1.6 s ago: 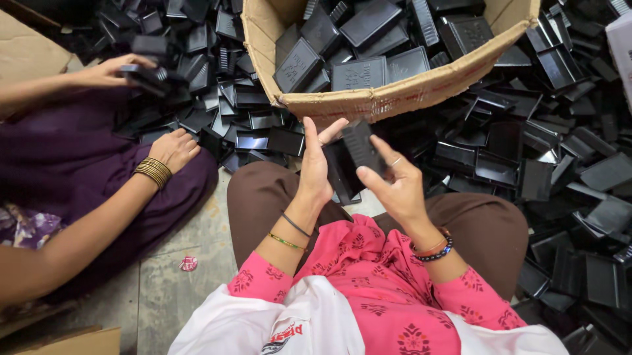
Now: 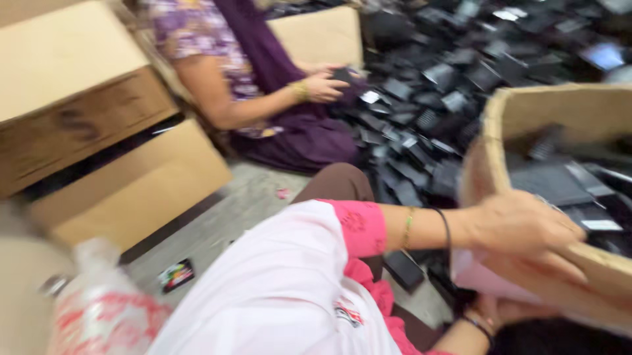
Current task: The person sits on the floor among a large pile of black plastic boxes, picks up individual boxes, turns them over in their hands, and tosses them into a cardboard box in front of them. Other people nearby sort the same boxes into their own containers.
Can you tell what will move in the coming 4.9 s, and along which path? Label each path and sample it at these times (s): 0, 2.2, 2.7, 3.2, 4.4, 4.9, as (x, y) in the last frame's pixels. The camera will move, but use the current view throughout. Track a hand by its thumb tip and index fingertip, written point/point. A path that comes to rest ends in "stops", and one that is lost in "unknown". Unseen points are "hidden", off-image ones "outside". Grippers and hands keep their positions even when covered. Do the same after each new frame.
white and brown cardboard box: (553, 207) (22, 6) outside outside (571, 204) outside
left hand: (577, 282)/(555, 242) outside outside outside (579, 126)/(552, 99) outside

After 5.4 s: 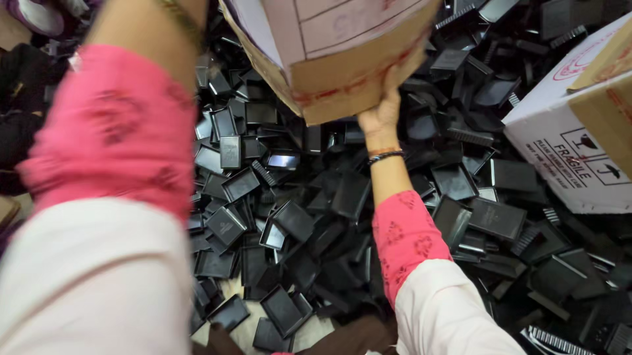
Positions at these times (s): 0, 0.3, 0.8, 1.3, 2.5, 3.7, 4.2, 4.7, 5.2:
white and brown cardboard box: (331, 54) (334, 116) (432, 150) (278, 77) (259, 137) hidden (324, 157) (318, 144) (318, 144)
left hand: (327, 22)/(296, 2) (317, 49)/(288, 33) unknown
right hand: (400, 70)/(379, 54) (404, 189)/(393, 178) (492, 251)/(475, 206) (274, 117)/(238, 78) unknown

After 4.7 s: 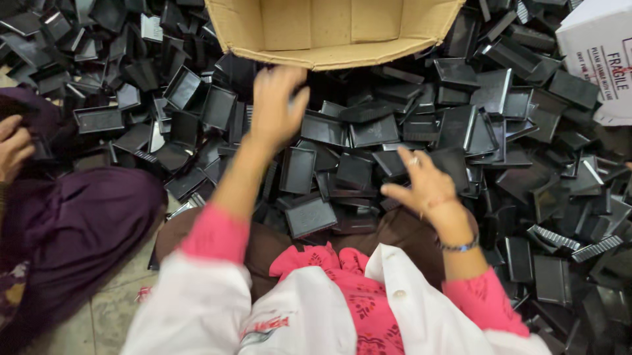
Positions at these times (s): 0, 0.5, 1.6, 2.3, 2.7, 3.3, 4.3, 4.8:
black plastic box half: hidden hidden (298, 228) (304, 235) (317, 227) hidden hidden hidden
black plastic box lid: hidden (352, 121) (354, 176) (315, 234) (321, 223) hidden hidden hidden
left hand: (309, 97)/(307, 79) (266, 240)/(266, 232) (297, 190)/(302, 189) (261, 202)/(302, 191) (323, 228)/(318, 201) (178, 252)/(138, 240) (207, 214)/(206, 201) (192, 162)/(187, 147)
right hand: (386, 188)/(402, 146) (358, 139)/(367, 119) (369, 191)/(374, 171) (314, 261)/(318, 222) (337, 241)/(333, 218) (263, 148)/(263, 132) (219, 204)/(194, 208) (192, 149)/(173, 148)

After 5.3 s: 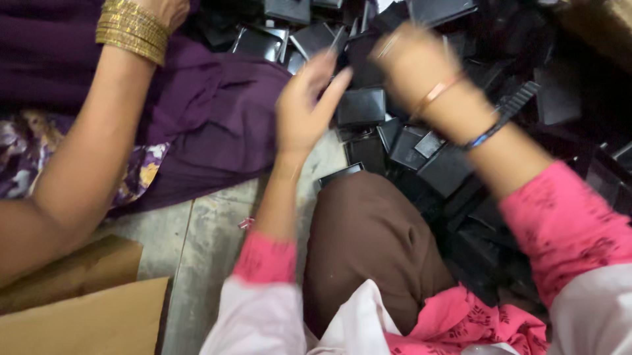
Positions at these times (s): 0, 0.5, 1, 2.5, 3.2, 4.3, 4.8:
black plastic box half: hidden hidden hidden (453, 230) (420, 232) (443, 297) (434, 311)
ribbed black plastic box: hidden hidden hidden hidden (595, 169) (498, 290) (486, 297)
left hand: (346, 75)/(331, 51) outside (347, 144)/(347, 125) (465, 239)/(460, 211) (423, 206)/(427, 192) (488, 287)/(500, 265) (478, 312)/(487, 260)
right hand: (393, 74)/(384, 66) (350, 156)/(348, 153) (356, 149)/(357, 143) (563, 190)/(593, 171) (592, 198)/(627, 162) (476, 301)/(513, 272) (477, 325)/(514, 280)

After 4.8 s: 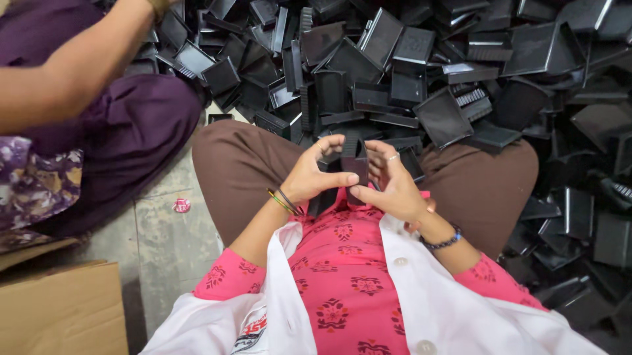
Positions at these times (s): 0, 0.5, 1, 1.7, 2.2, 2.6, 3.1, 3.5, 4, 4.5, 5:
black plastic box half: (324, 197) (316, 189) (322, 198) (328, 182) (307, 165) (310, 150) (310, 157) (342, 132) (337, 108) outside hidden
ribbed black plastic box: (354, 168) (349, 150) (347, 159) (341, 133) (394, 12) hidden hidden hidden hidden hidden hidden
black plastic box lid: hidden hidden hidden hidden hidden hidden (361, 112) (363, 94) (347, 118) outside hidden
left hand: (350, 180)/(347, 143) (326, 159)/(332, 133) (345, 179)/(343, 135) (328, 140)/(331, 135) (293, 128)/(305, 132) (290, 108)/(306, 114) (322, 116)/(328, 112) (339, 78)/(351, 88) (336, 90)/(336, 74) (302, 101)/(301, 88) (313, 105)/(318, 92)
right hand: (357, 191)/(365, 145) (362, 172)/(368, 130) (354, 180)/(360, 143) (352, 162)/(361, 139) (386, 60)/(393, 60) (416, 103)/(418, 104) (366, 103)/(365, 88) (352, 117)/(374, 74) (346, 131)/(355, 97) (367, 65)/(376, 58) (354, 116)/(360, 118)

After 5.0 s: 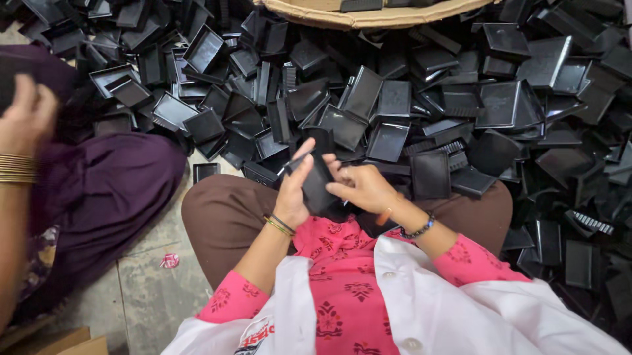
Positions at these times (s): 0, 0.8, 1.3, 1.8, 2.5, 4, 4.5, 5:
black plastic box half: (316, 179) (296, 169) (325, 166) (361, 64) hidden hidden hidden hidden
black plastic box lid: (393, 99) (395, 96) (330, 164) (360, 65) hidden hidden hidden hidden
black plastic box: hidden hidden hidden hidden (256, 178) (341, 86) hidden hidden
black plastic box lid: hidden hidden hidden hidden hidden hidden (339, 183) (351, 171)
left hand: (301, 157)/(305, 141) (258, 138)/(295, 135) (292, 129)/(325, 133) (257, 152)/(270, 153) (243, 160)/(240, 140) (260, 145)/(278, 147) (316, 162)/(338, 174) (318, 163)/(326, 161)
right hand: (342, 164)/(346, 164) (379, 121)/(398, 97) (335, 195)/(340, 155) (351, 123)/(353, 123) (289, 153)/(281, 149) (358, 122)/(361, 114) (365, 195)/(364, 190) (358, 165)/(357, 141)

